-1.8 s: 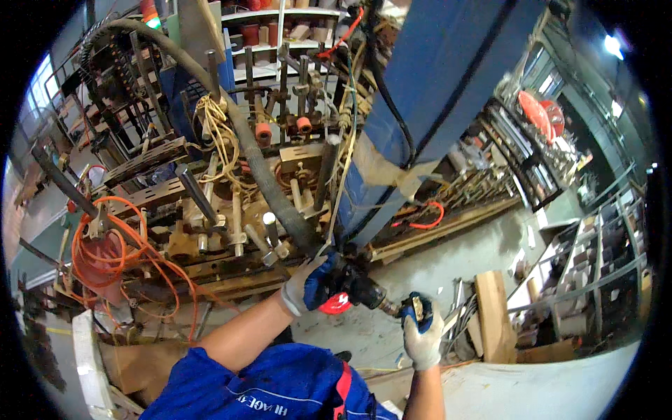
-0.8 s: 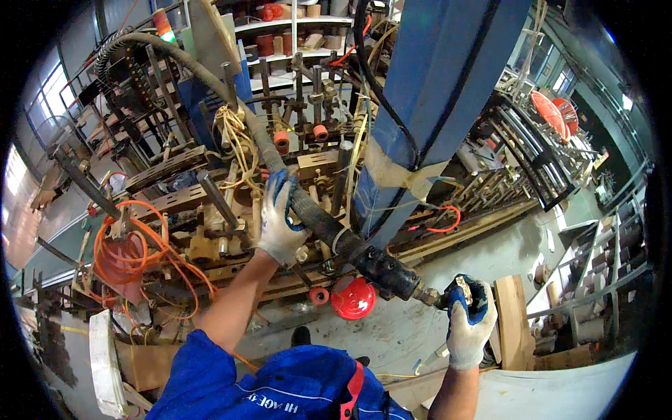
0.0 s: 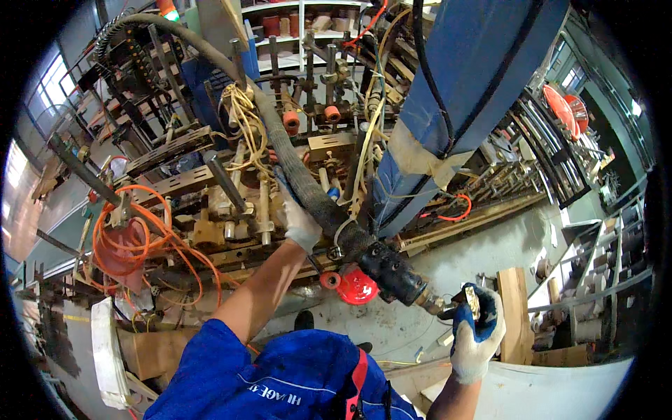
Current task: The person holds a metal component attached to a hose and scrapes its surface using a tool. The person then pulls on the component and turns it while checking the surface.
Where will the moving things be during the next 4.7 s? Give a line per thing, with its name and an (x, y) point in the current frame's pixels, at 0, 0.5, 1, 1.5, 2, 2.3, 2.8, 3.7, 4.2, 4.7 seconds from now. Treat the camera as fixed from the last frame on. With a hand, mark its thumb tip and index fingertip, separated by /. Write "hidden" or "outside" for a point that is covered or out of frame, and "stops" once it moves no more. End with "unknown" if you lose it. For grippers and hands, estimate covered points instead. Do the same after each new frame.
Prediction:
black hose with brass nozzle block: (393, 273) (385, 268) (381, 270) (374, 269) (381, 272) (380, 277) (365, 287) (360, 294) (357, 296) (380, 274)
left hand: (290, 179)/(312, 172) (291, 178)/(308, 178) (311, 254)/(299, 229) (344, 302)/(353, 275) (358, 293)/(370, 270) (376, 286)/(380, 273) (349, 279)/(365, 275) (350, 307)/(354, 279) (366, 300)/(359, 280) (370, 277)/(381, 269)
right hand: (462, 313)/(471, 291) (440, 301)/(447, 290) (431, 308)/(451, 284) (416, 330)/(435, 309) (423, 325)/(434, 310) (440, 305)/(445, 290) (442, 299)/(435, 284) (430, 295)/(421, 277) (420, 296)/(414, 275) (433, 277)/(422, 262)

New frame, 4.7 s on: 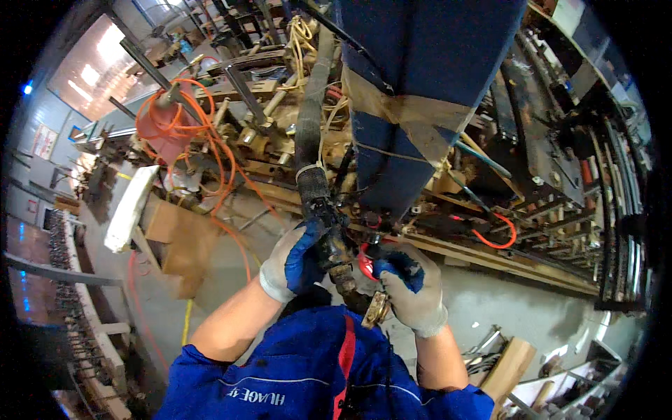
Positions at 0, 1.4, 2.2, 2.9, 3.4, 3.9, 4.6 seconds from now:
black hose with brass nozzle block: (330, 231) (341, 234) (350, 241) (349, 241) (353, 232) (362, 216) (352, 201)
left hand: (316, 226)/(335, 226) (322, 248)/(351, 236) (329, 262)/(356, 240) (322, 260)/(348, 237) (311, 252)/(356, 233) (319, 259)/(355, 253) (324, 236)/(355, 231)
right hand: (386, 274)/(387, 249) (404, 331)/(407, 291) (415, 330)/(413, 294) (420, 329)/(412, 295) (442, 334)/(428, 293) (486, 328)/(451, 287) (485, 319)/(447, 283)

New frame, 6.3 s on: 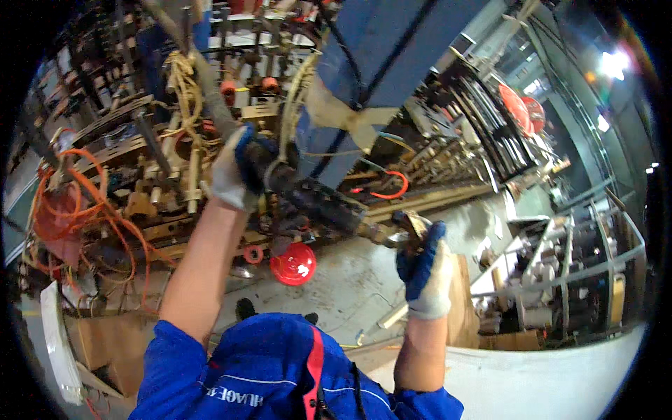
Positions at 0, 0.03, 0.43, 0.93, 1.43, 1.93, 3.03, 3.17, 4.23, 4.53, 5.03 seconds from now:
black hose with brass nozzle block: (327, 206) (326, 206) (327, 209) (328, 214) (326, 215) (332, 219) (330, 223) stops
left hand: (243, 125)/(250, 129) (243, 125)/(249, 131) (246, 125)/(252, 131) (249, 157)/(267, 157) (279, 196)/(309, 190) (300, 202)/(335, 194) (295, 206)/(327, 198) (294, 205)/(328, 199) (300, 207)/(326, 202) (294, 208)/(325, 199) (293, 208)/(326, 201)
right hand: (440, 226)/(407, 220) (438, 226)/(405, 222) (440, 227)/(400, 224) (438, 228)/(399, 229) (431, 231)/(401, 239) (428, 228)/(398, 240) (424, 234)/(400, 243) (425, 233)/(400, 244) (428, 232)/(397, 249) stops

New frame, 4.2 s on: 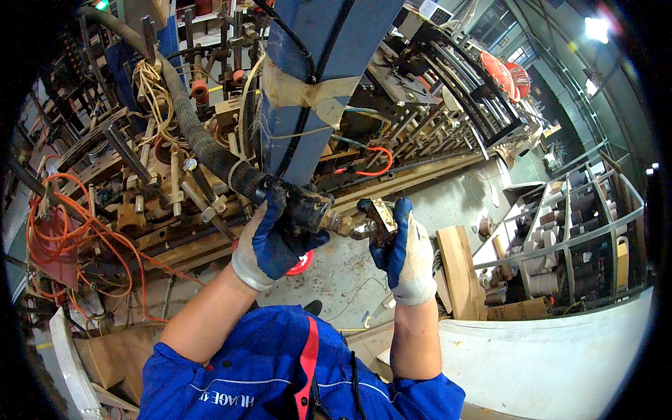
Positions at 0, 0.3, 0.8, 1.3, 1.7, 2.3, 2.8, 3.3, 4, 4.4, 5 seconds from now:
black hose with brass nozzle block: (303, 209) (303, 208) (304, 209) (304, 210) (304, 210) (286, 210) (337, 200) (344, 192) (308, 208) (321, 206) (282, 216)
thin metal scraping tool: hidden hidden hidden hidden hidden hidden (371, 229) (392, 230) (386, 233) (377, 239) (361, 242)
left hand: (272, 193)/(300, 185) (266, 195)/(299, 182) (265, 196)/(300, 185) (269, 195)/(301, 183) (269, 194)/(302, 184) (338, 240)/(344, 224) (344, 246)/(353, 199) (348, 252)/(359, 197) (335, 251)/(344, 206) (343, 256)/(357, 207) (327, 256)/(339, 222)
right hand: (408, 203)/(379, 225) (407, 200)/(376, 222) (408, 203)/(376, 221) (404, 202)/(371, 213) (404, 205)/(371, 212) (377, 244)/(366, 215) (394, 248)/(385, 223) (410, 239)/(402, 221) (410, 229)/(395, 220) (393, 252)/(388, 235) (378, 252)/(369, 235)

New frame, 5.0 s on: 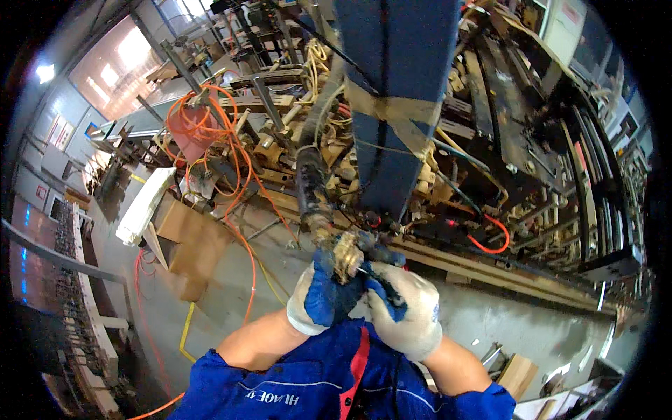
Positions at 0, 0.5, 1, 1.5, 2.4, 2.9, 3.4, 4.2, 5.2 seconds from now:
black hose with brass nozzle block: (314, 199) (328, 208) (333, 213) (329, 205) (348, 203) (355, 204) (345, 208) stops
thin metal scraping tool: (364, 271) (399, 290) (392, 285) (386, 280) (370, 278) (376, 283) (387, 282) stops
left hand: (319, 252)/(370, 244) (362, 289)/(395, 254) (380, 291)/(393, 261) (351, 268)/(385, 255) (332, 231)/(379, 248) (338, 231)/(386, 248) (331, 233)/(370, 248) (343, 228)/(373, 243) (334, 233)/(375, 245)
right hand: (374, 294)/(376, 271) (413, 321)/(410, 297) (402, 314)/(402, 291) (389, 301)/(389, 276) (379, 291)/(357, 295) (381, 304)/(369, 288) (397, 314)/(393, 287) (396, 310)/(398, 286) (389, 303)/(394, 289)

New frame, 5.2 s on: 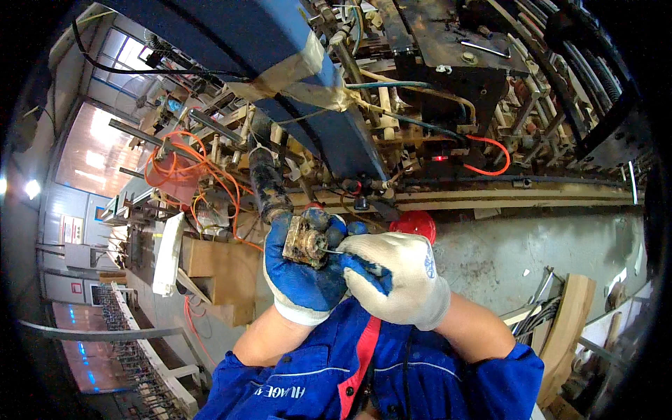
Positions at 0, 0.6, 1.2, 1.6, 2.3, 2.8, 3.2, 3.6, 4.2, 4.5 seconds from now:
right hand: (346, 272)/(347, 256) (357, 276)/(347, 247) (351, 274)/(342, 247) (354, 280)/(346, 249) (338, 279)/(334, 247) (350, 267)/(340, 236) (357, 270)/(350, 239) (353, 269)/(348, 243) (348, 270)/(342, 243) (345, 272)/(339, 246)

